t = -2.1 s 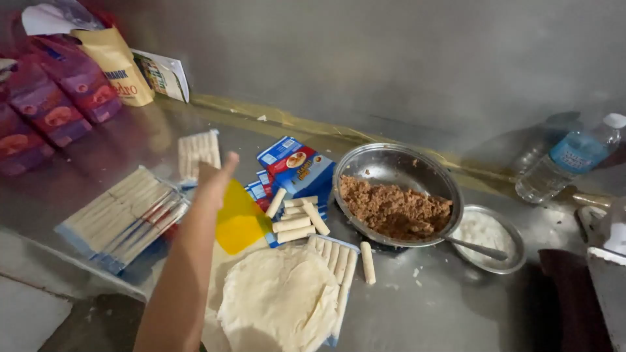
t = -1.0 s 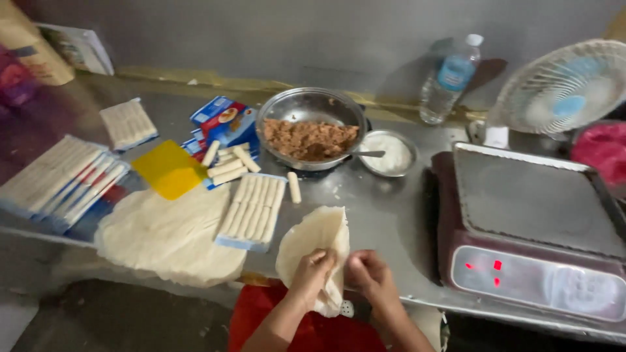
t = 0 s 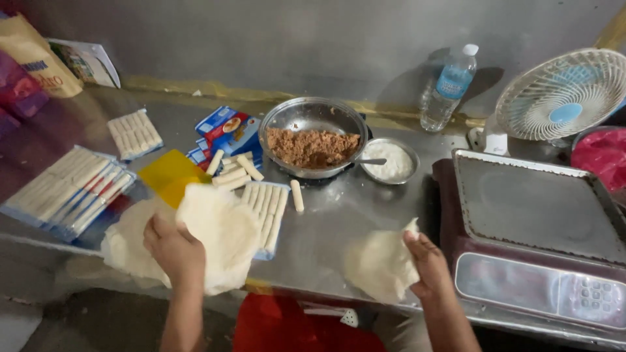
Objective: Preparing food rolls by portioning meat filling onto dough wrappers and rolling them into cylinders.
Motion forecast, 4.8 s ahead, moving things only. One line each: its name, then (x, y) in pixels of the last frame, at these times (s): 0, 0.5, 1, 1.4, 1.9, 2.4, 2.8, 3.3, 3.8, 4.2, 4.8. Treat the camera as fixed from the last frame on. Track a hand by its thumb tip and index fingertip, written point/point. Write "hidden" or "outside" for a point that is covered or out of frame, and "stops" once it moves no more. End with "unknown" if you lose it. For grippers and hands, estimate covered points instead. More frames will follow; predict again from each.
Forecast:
metal fork: (368, 161) (368, 161) (368, 161) (368, 161) (368, 161) (368, 161) (368, 161) (368, 161) (368, 161) (368, 161) (333, 160)
stack of round dough wrappers: (221, 235) (202, 240) (202, 240) (202, 240) (202, 240) (202, 240) hidden hidden hidden hidden hidden
thin dough wrapper: (379, 264) (360, 249) (367, 248) (354, 254) (351, 267) (343, 255) (342, 243) (356, 250) (340, 261) stops
thin dough wrapper: hidden hidden hidden hidden hidden (288, 247) (199, 239) stops
left hand: (181, 228)/(157, 213) (316, 248)/(321, 245) (337, 256)/(333, 239) (329, 243)/(331, 244) (334, 238)/(330, 243) (260, 218)/(260, 221) (352, 299)/(323, 222) (338, 280)/(342, 281) (302, 282)/(325, 267) (320, 289)/(325, 280) (327, 301)/(326, 280)
right hand: (407, 234)/(404, 238) (372, 230)/(365, 229) (338, 258)/(340, 258) (355, 244)/(351, 245) (347, 245)/(347, 241) (367, 222)/(362, 228) (355, 202)/(355, 217) (411, 198)/(401, 184) (345, 234)/(342, 211) (314, 261)/(308, 246) (357, 162)/(355, 167)

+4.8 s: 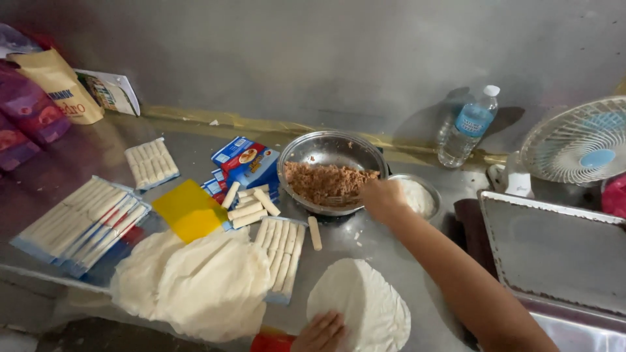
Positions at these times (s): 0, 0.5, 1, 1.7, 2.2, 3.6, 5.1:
metal fork: (352, 198) (320, 170) (353, 187) (385, 321) (376, 324) (388, 201) (389, 201)
left hand: outside/(345, 328) (344, 340)/(347, 329) (335, 349)/(347, 326) (352, 350)/(353, 346) (355, 349)/(358, 341) (342, 350)/(345, 337) (357, 312)/(369, 295)
right hand: (377, 202)/(375, 206) (333, 181)/(331, 188) (378, 178)/(362, 185) (424, 319)/(402, 321) (414, 325)/(393, 327) (377, 225)/(355, 209) (400, 328)/(397, 323)

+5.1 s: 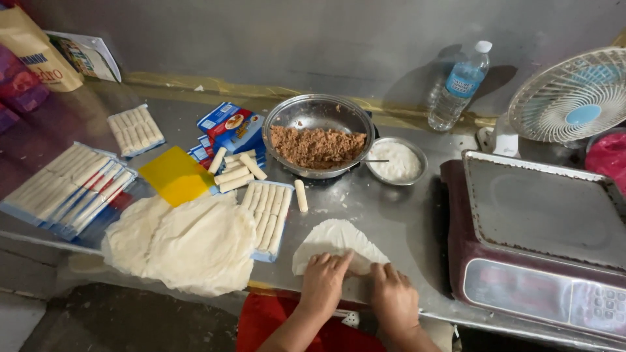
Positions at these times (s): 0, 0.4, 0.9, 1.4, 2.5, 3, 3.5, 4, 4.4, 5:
thin dough wrapper: (340, 251) (329, 246) (325, 247) (333, 247) (341, 244) (340, 239) (340, 237) (340, 233) (339, 227) (345, 264)
left hand: (340, 267)/(352, 250) (303, 274)/(300, 277) (308, 273)/(304, 276) (322, 275)/(322, 265) (329, 254)/(335, 252) (333, 254)/(333, 250) (332, 253)/(335, 244) (329, 237)/(332, 236) (329, 230)/(330, 227) (332, 259)/(339, 256)
right hand: (381, 280)/(378, 276) (348, 288)/(330, 262) (342, 279)/(323, 266) (342, 271)/(336, 272) (356, 257)/(353, 255) (343, 248)/(340, 251) (343, 253)/(347, 251) (347, 235)/(350, 237) (349, 230)/(347, 226) (364, 266)/(354, 264)

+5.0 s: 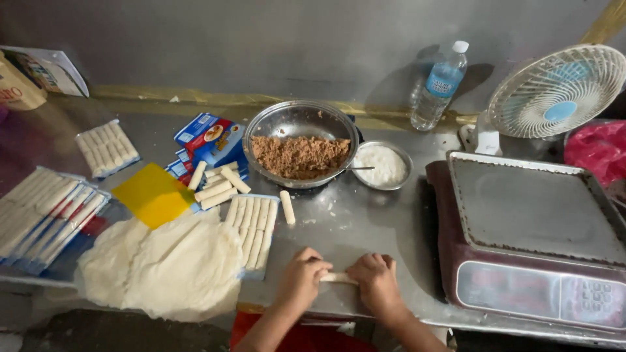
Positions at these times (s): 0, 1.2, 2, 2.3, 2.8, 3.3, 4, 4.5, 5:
metal fork: (357, 168) (357, 168) (357, 168) (357, 168) (357, 168) (357, 168) (337, 157) (339, 137) (330, 149)
thin dough wrapper: (336, 278) (382, 204) (384, 212) stops
thin dough wrapper: (186, 265) (183, 260) (333, 300) (356, 264) (350, 275) (344, 275) (351, 272) stops
left hand: (324, 271)/(330, 267) (234, 280)/(214, 263) (291, 268)/(304, 262) (302, 262)/(296, 249) (358, 310)/(339, 296) (338, 321)/(337, 278) (333, 306)/(334, 286) (335, 304)/(335, 287) (339, 305)/(336, 282)
right hand: (356, 276)/(346, 275) (384, 210)/(390, 207) (354, 273)/(346, 253) (423, 241)/(421, 230) (381, 195)/(380, 177) (350, 256)/(349, 225) (350, 168)/(346, 160) (357, 147)/(351, 136) (348, 153)/(350, 159)

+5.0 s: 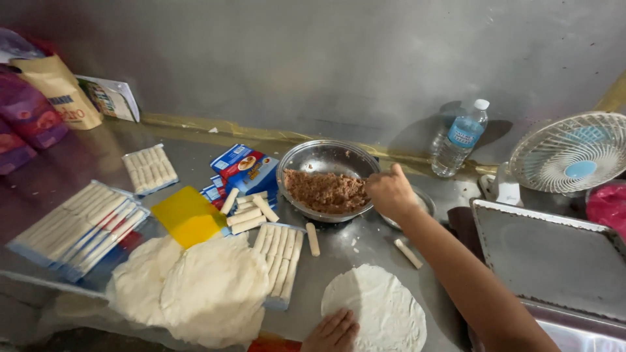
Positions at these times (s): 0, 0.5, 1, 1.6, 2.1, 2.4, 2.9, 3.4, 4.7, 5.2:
metal fork: (360, 188) (379, 208) (415, 327) (386, 332) (392, 310) (397, 324) (400, 312) (365, 197) (388, 204) (388, 204)
thin dough wrapper: (374, 311) (374, 315) (372, 312) (373, 313) (372, 314) (374, 314) (374, 315) (370, 315) (372, 301) (357, 298)
left hand: (360, 347)/(358, 322) outside/(352, 319) (369, 336)/(373, 302) (368, 346)/(351, 291) (368, 346)/(347, 288) (368, 349)/(368, 288) (371, 346)/(373, 291) outside (374, 320)/(389, 307) (334, 323)/(329, 325)
right hand: (377, 193)/(378, 198) (403, 200)/(390, 209) (446, 326)/(440, 330) (429, 330)/(410, 333) (436, 328)/(415, 321) (432, 337)/(422, 332) (431, 321)/(418, 315) (371, 220)/(371, 213) (415, 349)/(418, 337) (368, 343)/(354, 319)

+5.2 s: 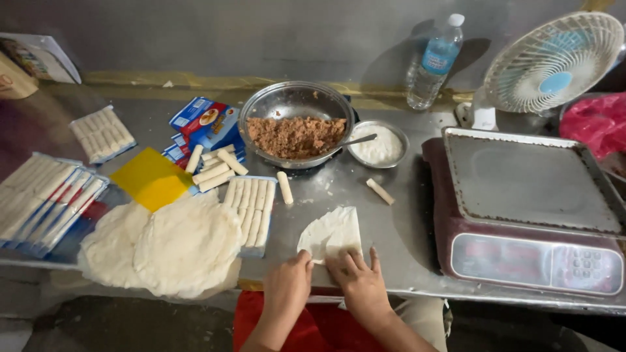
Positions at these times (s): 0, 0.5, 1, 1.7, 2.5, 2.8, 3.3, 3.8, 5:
thin dough wrapper: (331, 240) (343, 239) (345, 241) (345, 234) (346, 234) (343, 238) (344, 232) (344, 234) (347, 221)
left hand: (310, 264)/(306, 267) (341, 277)/(342, 255) (338, 261)/(340, 256) (338, 250)/(338, 249) (335, 239)/(336, 239) (332, 237)/(334, 231) (325, 230)/(328, 235) (328, 237)/(335, 234) (166, 255)/(179, 271)
right hand: (345, 278)/(329, 259) (359, 261)/(361, 237) (350, 256)/(349, 254) (350, 244)/(350, 249) (351, 237)/(345, 237) (347, 242)/(342, 241) (353, 228)/(346, 230) (352, 239)/(349, 234) (237, 266)/(241, 215)

